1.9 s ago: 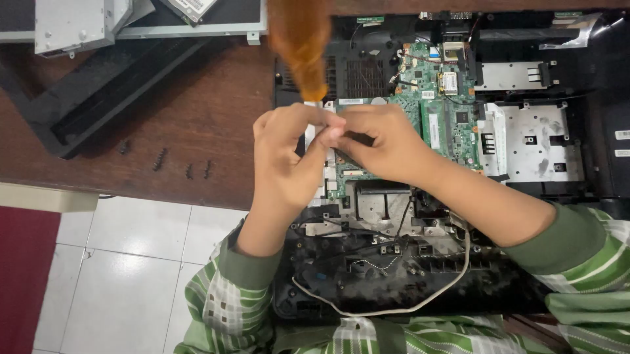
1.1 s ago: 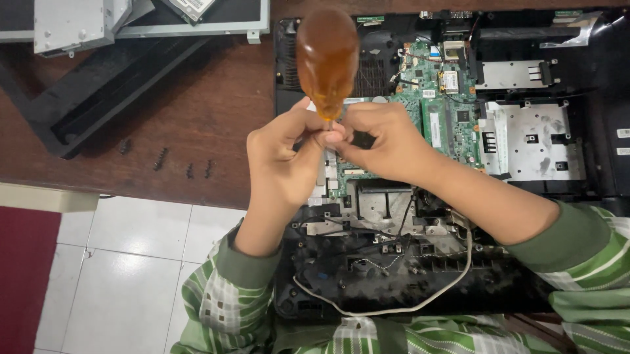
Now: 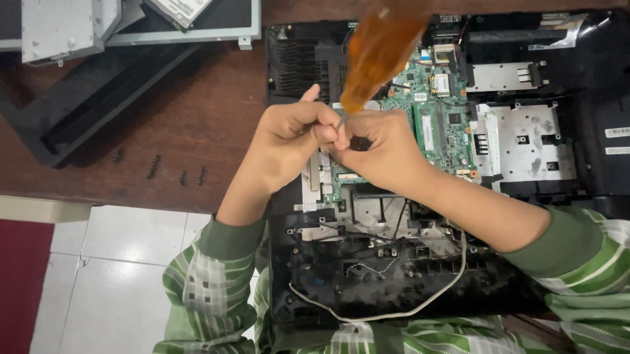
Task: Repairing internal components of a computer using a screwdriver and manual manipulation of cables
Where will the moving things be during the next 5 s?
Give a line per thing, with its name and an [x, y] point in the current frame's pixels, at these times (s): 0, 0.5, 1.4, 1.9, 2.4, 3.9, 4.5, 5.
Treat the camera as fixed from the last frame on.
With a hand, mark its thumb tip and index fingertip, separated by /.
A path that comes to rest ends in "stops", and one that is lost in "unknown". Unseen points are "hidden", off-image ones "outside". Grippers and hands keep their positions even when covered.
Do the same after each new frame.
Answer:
orange-handled screwdriver: [356, 96] [281, 131] [437, 135] [453, 113] [456, 109] [465, 116] [485, 201] [463, 215]
left hand: [344, 129]/[340, 141] [283, 149]/[291, 133] [151, 184]/[158, 178] [151, 206]/[162, 202] [157, 194]/[169, 207] [155, 148]/[154, 159] [248, 162]/[270, 182] [281, 161]/[294, 171]
right hand: [328, 149]/[345, 156] [319, 149]/[320, 151] [328, 145]/[353, 161] [341, 133]/[356, 153] [341, 131]/[351, 153] [345, 135]/[353, 154] [332, 168]/[321, 175] [318, 185]/[318, 190]

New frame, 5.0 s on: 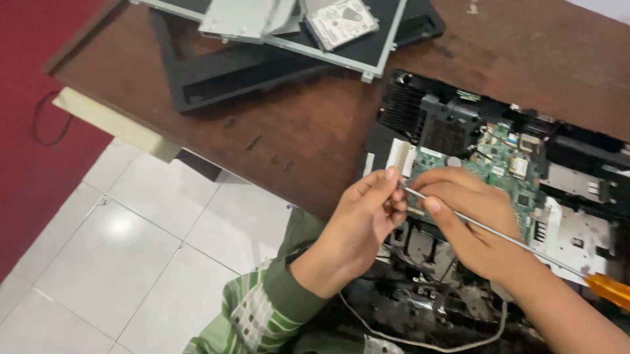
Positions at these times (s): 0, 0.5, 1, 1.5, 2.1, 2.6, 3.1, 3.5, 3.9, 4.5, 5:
orange-handled screwdriver: [561, 265] [584, 266] [624, 186] [600, 119] [535, 87] [488, 89] [478, 92] [480, 90] [474, 92] [475, 86] [477, 87]
small screw: [403, 187] [400, 184] [423, 191] [437, 158] [430, 138] [422, 143] hidden hidden hidden hidden hidden
left hand: [393, 171]/[397, 184] [393, 169]/[390, 193] [418, 189]/[417, 199] [432, 160]/[434, 161] [418, 146]/[435, 119] [400, 161]/[437, 122] [397, 162]/[433, 123] [420, 129]/[426, 102] [451, 120]/[446, 114] [456, 121]/[451, 115] [456, 119]/[458, 120]
right hand: [431, 200]/[418, 206] [433, 195]/[417, 201] [440, 191]/[438, 190] [488, 142]/[475, 151] [444, 117]/[446, 133] [435, 124]/[442, 132] [431, 123]/[438, 130] [426, 125]/[434, 133] [427, 128]/[422, 122] [427, 135]/[424, 131] [430, 139]/[437, 145]

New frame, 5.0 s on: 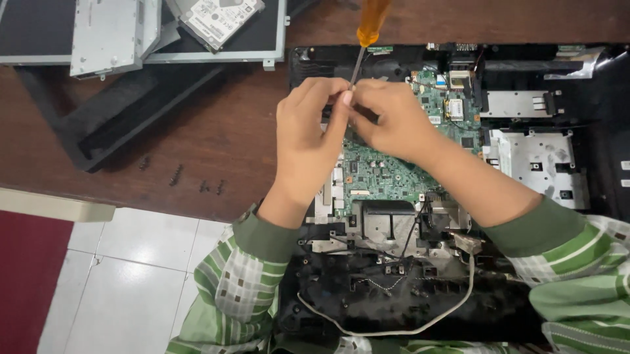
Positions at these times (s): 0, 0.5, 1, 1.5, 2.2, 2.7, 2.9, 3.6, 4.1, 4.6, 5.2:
orange-handled screwdriver: [363, 47] [356, 46] [344, 46] [337, 40] [341, 49] [339, 41] [335, 39] [336, 38] [342, 42] [354, 47] [345, 50]
left hand: [346, 93]/[350, 92] [344, 92]/[352, 91] [340, 94]/[352, 89] [332, 90]/[343, 83] [342, 95]/[341, 83] [336, 91]/[340, 85] [333, 90]/[342, 85] [334, 92]/[350, 82] [334, 91]/[357, 83] [349, 93]/[346, 87] [331, 89]/[350, 94]
right hand: [347, 113]/[354, 117] [342, 115]/[351, 120] [340, 115]/[344, 116] [340, 109]/[334, 109] [339, 112]/[343, 113] [339, 110]/[342, 112] [342, 108]/[334, 111] [339, 111]/[341, 111] [336, 112]/[341, 115] [342, 99]/[341, 112] [336, 109]/[341, 112]

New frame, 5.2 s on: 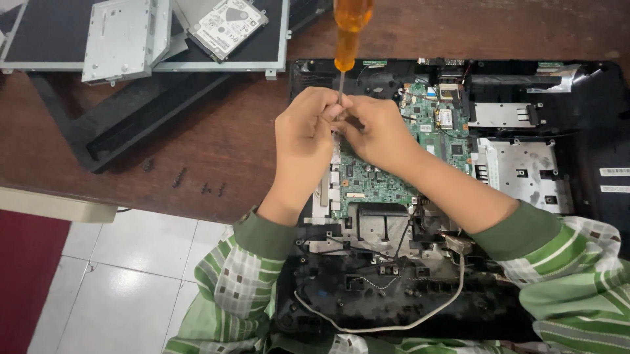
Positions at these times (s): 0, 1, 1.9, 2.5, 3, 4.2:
orange-handled screwdriver: [344, 65] [359, 79] [396, 43] [399, 42] [399, 45] [405, 61]
left hand: [330, 100]/[347, 106] [192, 198]/[195, 190] [217, 191]/[208, 192] [218, 198]/[204, 201] [199, 203]/[202, 212] [229, 202]/[228, 208]
right hand: [335, 119]/[339, 122] [321, 123]/[344, 136] [329, 119]/[335, 126] [332, 113]/[336, 124] [331, 116]/[336, 127] [354, 77]/[355, 90]

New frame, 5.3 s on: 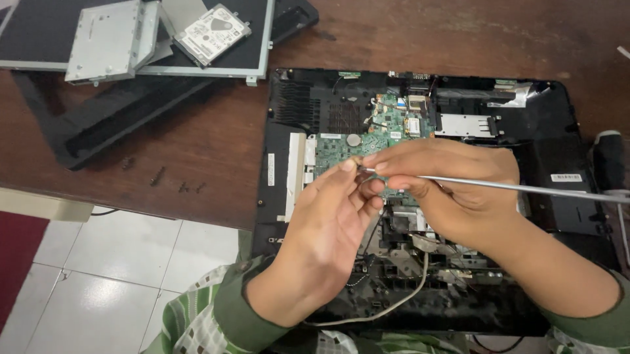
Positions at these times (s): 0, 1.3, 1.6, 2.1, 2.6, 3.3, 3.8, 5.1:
orange-handled screwdriver: [522, 188] [522, 135] [519, 136] [514, 133] [498, 132] [497, 133] [512, 134] [488, 161]
small screw: [360, 168] [443, 184] [442, 199] [439, 201] hidden hidden hidden hidden
left hand: [349, 160]/[367, 167] [419, 182]/[444, 183] [402, 185]/[441, 203] [409, 191]/[439, 206] [408, 192]/[439, 206] [412, 191]/[435, 204] [413, 186]/[430, 196] [467, 188]/[465, 190]
right hand: [398, 174]/[383, 179] [462, 167]/[453, 181] [453, 187]/[453, 200] [451, 191]/[460, 211] [447, 190]/[447, 201] [449, 192]/[447, 203] [447, 193]/[448, 206] [438, 200]/[453, 202]

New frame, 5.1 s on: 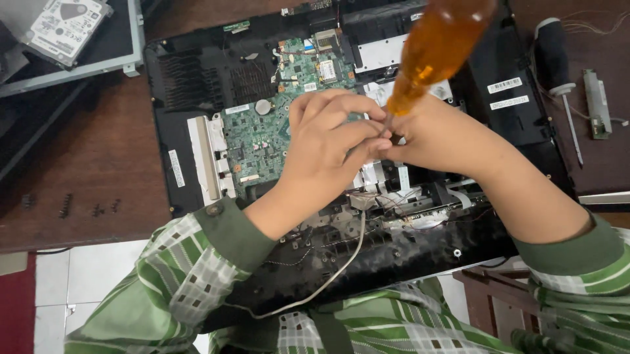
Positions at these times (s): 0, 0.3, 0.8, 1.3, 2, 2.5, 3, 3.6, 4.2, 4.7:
orange-handled screwdriver: [406, 96] [412, 91] [427, 82] [393, 76] [415, 73] [399, 68] [418, 88] [424, 98] [419, 87] [394, 100]
left hand: [384, 136]/[385, 138] [390, 143]/[380, 137] [384, 136]/[385, 135] [383, 135]/[376, 136] [378, 138]/[377, 137] [377, 139]/[373, 138] [382, 147]/[373, 140] [379, 146]/[374, 138] [377, 144]/[376, 141] [379, 146]/[372, 143]

